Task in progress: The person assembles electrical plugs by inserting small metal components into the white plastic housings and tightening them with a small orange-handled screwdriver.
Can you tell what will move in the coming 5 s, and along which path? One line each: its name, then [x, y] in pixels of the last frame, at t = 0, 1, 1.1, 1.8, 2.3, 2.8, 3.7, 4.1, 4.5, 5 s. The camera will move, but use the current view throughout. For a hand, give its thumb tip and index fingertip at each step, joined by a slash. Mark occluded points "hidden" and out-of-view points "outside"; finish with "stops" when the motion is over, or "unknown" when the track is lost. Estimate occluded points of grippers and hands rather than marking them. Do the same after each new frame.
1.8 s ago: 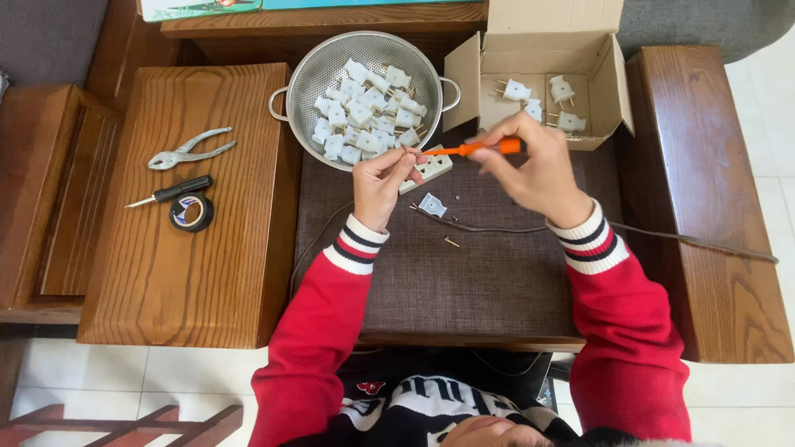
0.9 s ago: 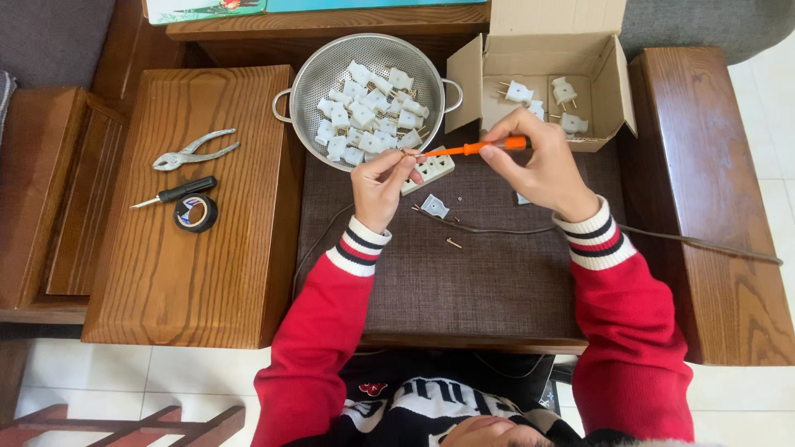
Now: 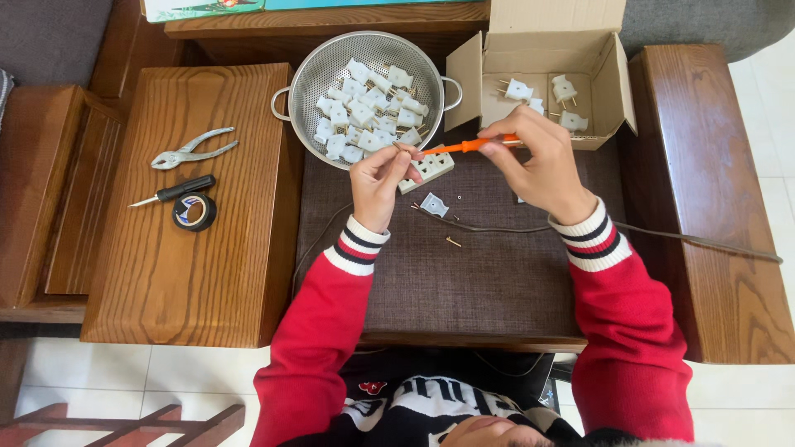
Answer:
orange screwdriver: [475, 145] [473, 147] [473, 145] [470, 149] [475, 150] [472, 146] [472, 148] [471, 151] [510, 115] [517, 115]
brass plug pin: [407, 149] [407, 149] [407, 148] [406, 147] [409, 151] [407, 149] [407, 149] [407, 149] [396, 173] [395, 195]
left hand: [406, 152]/[415, 149] [406, 153]/[417, 146] [406, 153]/[416, 146] [405, 152]/[413, 144] [410, 155]/[419, 149] [408, 154]/[416, 147] [408, 154]/[415, 147] [408, 155]/[416, 146] [396, 179]/[397, 175] [406, 238]/[403, 221]
right hand: [481, 141]/[480, 135] [482, 142]/[479, 138] [483, 142]/[480, 137] [471, 152]/[469, 142] [484, 137]/[487, 154] [475, 150]/[479, 135] [469, 155]/[473, 138] [470, 152]/[470, 142] [517, 118]/[525, 116] [520, 117]/[527, 111]

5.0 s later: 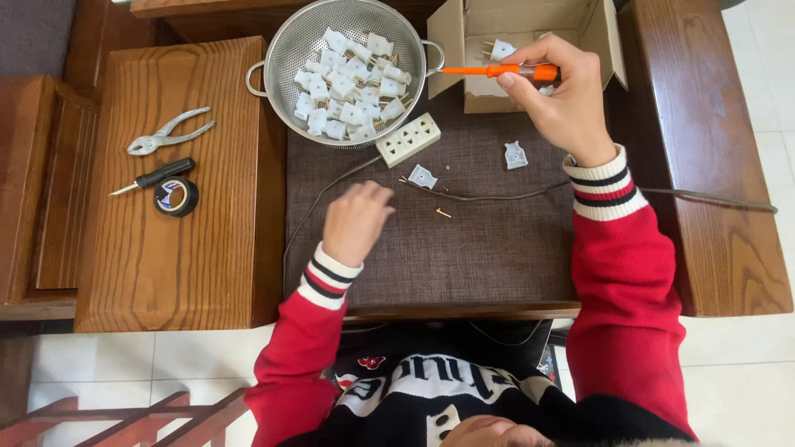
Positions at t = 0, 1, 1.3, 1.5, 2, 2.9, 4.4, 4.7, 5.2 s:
orange screwdriver: [496, 71] [489, 73] [472, 91] [463, 103] [454, 110] stops
brass plug pin: [376, 165] [379, 203] stops
brass plug pin: [443, 214] [410, 127] [388, 119] [380, 117] [380, 114] [383, 120] [389, 116] stops
left hand: [394, 212]/[390, 195] [414, 137]/[418, 125] [387, 122]/[384, 116] [388, 122]/[383, 109] [387, 120]/[385, 105] [385, 119]/[385, 107] [390, 121]/[391, 103] stops
right hand: [499, 73]/[506, 66] [493, 77]/[499, 67] [478, 93]/[484, 84] [466, 105]/[469, 91] [456, 113]/[456, 100] [454, 114]/[453, 105] [460, 102]/[451, 101] [460, 102]/[452, 100] [455, 110]/[451, 102]

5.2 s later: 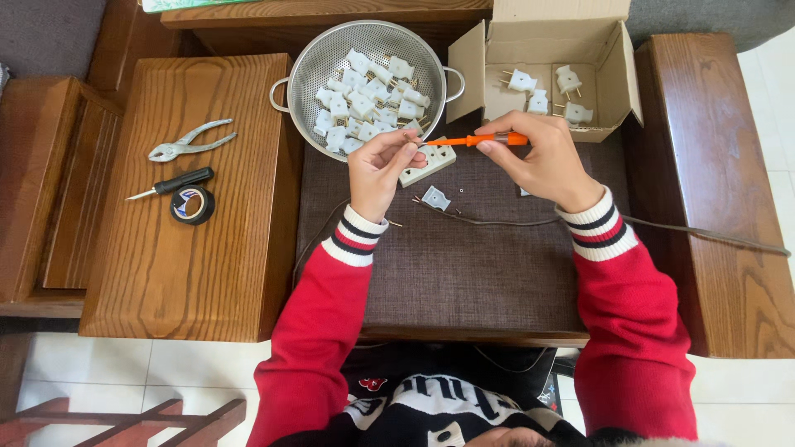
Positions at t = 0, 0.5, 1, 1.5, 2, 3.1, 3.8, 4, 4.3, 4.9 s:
orange screwdriver: [475, 140] [475, 143] [486, 140] hidden hidden hidden hidden hidden [534, 203] [534, 203]
brass plug pin: [395, 223] [395, 223] [395, 223] [395, 223] [395, 223] [395, 223] [395, 223] [395, 223] [395, 223] [415, 177]
brass plug pin: [414, 143] [412, 145] [408, 138] [404, 135] [414, 147] [439, 155] [444, 157] [440, 153] [466, 125] [523, 81]
white plug housing half: [435, 197] [435, 197] [435, 197] [435, 197] [434, 169] [441, 173] [443, 175] [448, 172] [465, 147] [514, 107]
left hand: [413, 146]/[415, 131] [413, 147]/[414, 132] [408, 142]/[408, 128] [411, 142]/[404, 120] [424, 150]/[419, 135] [438, 157]/[437, 149] [439, 156]/[438, 148] [434, 154]/[433, 139] [417, 153]/[425, 143] [419, 216]/[419, 215]
right hand: [480, 139]/[476, 131] [476, 143]/[473, 136] [496, 149]/[485, 137] [478, 175]/[482, 152] [445, 176]/[446, 168] [444, 166]/[440, 159] [442, 164]/[433, 152] [445, 160]/[437, 151] [470, 134]/[464, 129] [523, 91]/[519, 85]

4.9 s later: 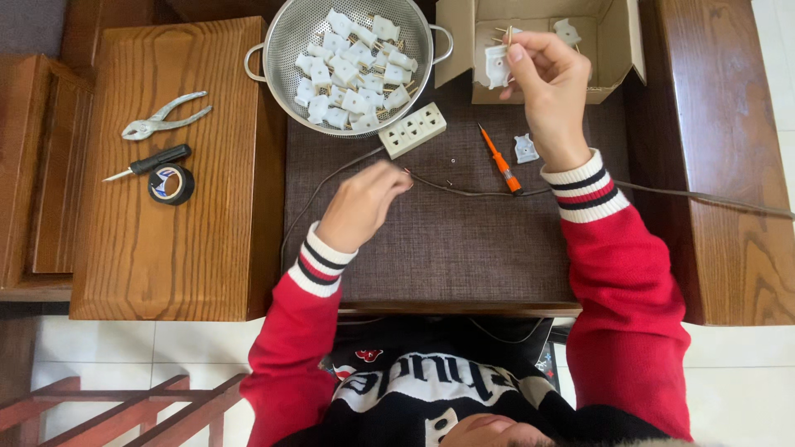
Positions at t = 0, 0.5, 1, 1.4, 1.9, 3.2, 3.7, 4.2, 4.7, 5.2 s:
brass plug pin: [398, 148] [416, 99] [416, 104] [423, 112] hidden [422, 111] [426, 112] [430, 112] stops
brass plug pin: [509, 36] [462, 71] [446, 88] [444, 90] [442, 91] [431, 109] [433, 109] [437, 108] hidden hidden
white plug housing half: [497, 66] [456, 95] [440, 110] [438, 112] [437, 113] [430, 128] [432, 130] [437, 134] stops
left hand: [403, 189]/[403, 187] [412, 101]/[410, 85] [410, 108]/[414, 94] [403, 105]/[425, 99] [420, 113]/[423, 103] [419, 113]/[420, 96] [426, 114]/[432, 92] [427, 117]/[432, 96] stops
right hand: [509, 48]/[504, 41] [466, 80]/[463, 68] [452, 97]/[446, 83] [450, 98]/[444, 84] [447, 101]/[442, 88] [435, 118]/[429, 107] [440, 118]/[431, 102] [443, 114]/[429, 89] stops

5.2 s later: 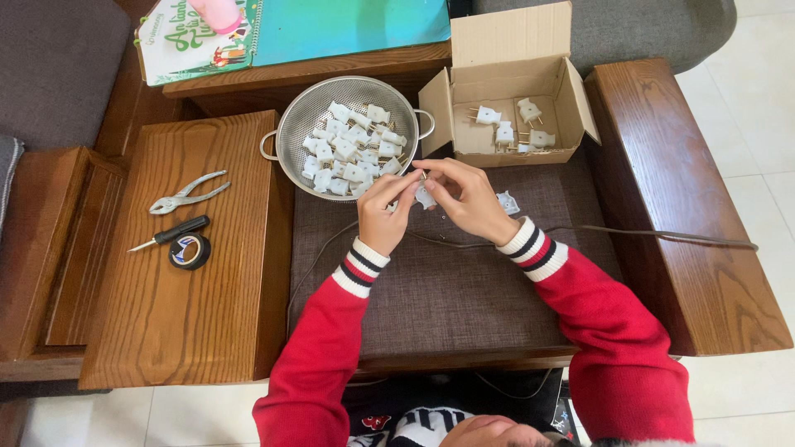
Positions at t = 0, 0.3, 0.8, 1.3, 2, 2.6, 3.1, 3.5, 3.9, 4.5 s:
brass plug pin: [421, 178] [418, 181] [414, 186] [415, 188] [421, 192] [417, 188] [405, 178] stops
brass plug pin: hidden hidden [420, 180] [420, 182] [425, 185] [421, 181] [410, 170] [401, 168] stops
white plug housing half: [426, 195] [428, 196] [431, 197] [431, 199] [438, 201] [432, 196] [425, 187] stops
white plug housing half: [507, 204] [507, 204] [507, 204] [507, 204] [505, 205] [451, 174] [446, 195] [449, 185] [436, 163] [422, 178]
right hand: [429, 181]/[416, 163] [432, 179]/[417, 164] [430, 185]/[421, 161] [429, 185]/[421, 167] [497, 202]/[508, 184] [458, 180]/[454, 175] [444, 206]/[450, 191] [449, 193]/[447, 176] [436, 169]/[433, 148] [422, 188]/[417, 175]

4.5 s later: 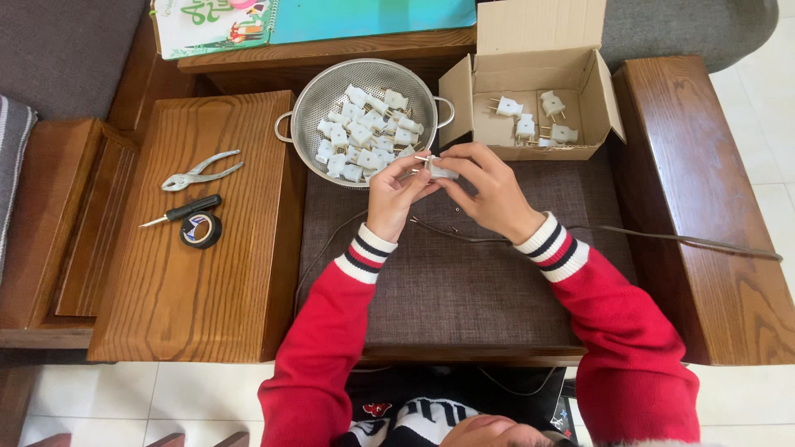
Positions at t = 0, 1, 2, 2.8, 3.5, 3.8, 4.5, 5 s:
white plug housing half: [441, 171] [439, 169] [436, 175] [422, 164] [417, 160] [414, 159] stops
white plug housing half: [443, 166] [440, 164] [435, 170] [423, 159] [415, 155] [412, 154] [405, 154] [404, 154]
tiny metal screw: [455, 230] [455, 230] [455, 230] [455, 230] [455, 230] [453, 230] [445, 200] hidden
left hand: [429, 168]/[427, 149] [430, 169]/[431, 148] [436, 178]/[429, 155] [422, 168]/[413, 154] [421, 165]/[415, 144] [418, 164]/[409, 143] [409, 161]/[400, 140] [410, 161]/[399, 141]
right hand: [442, 177]/[438, 164] [440, 174]/[439, 162] [446, 176]/[437, 164] [444, 173]/[441, 166] [459, 220]/[462, 219] [457, 230]/[456, 228] [450, 205]/[451, 200] [424, 221]/[414, 220]

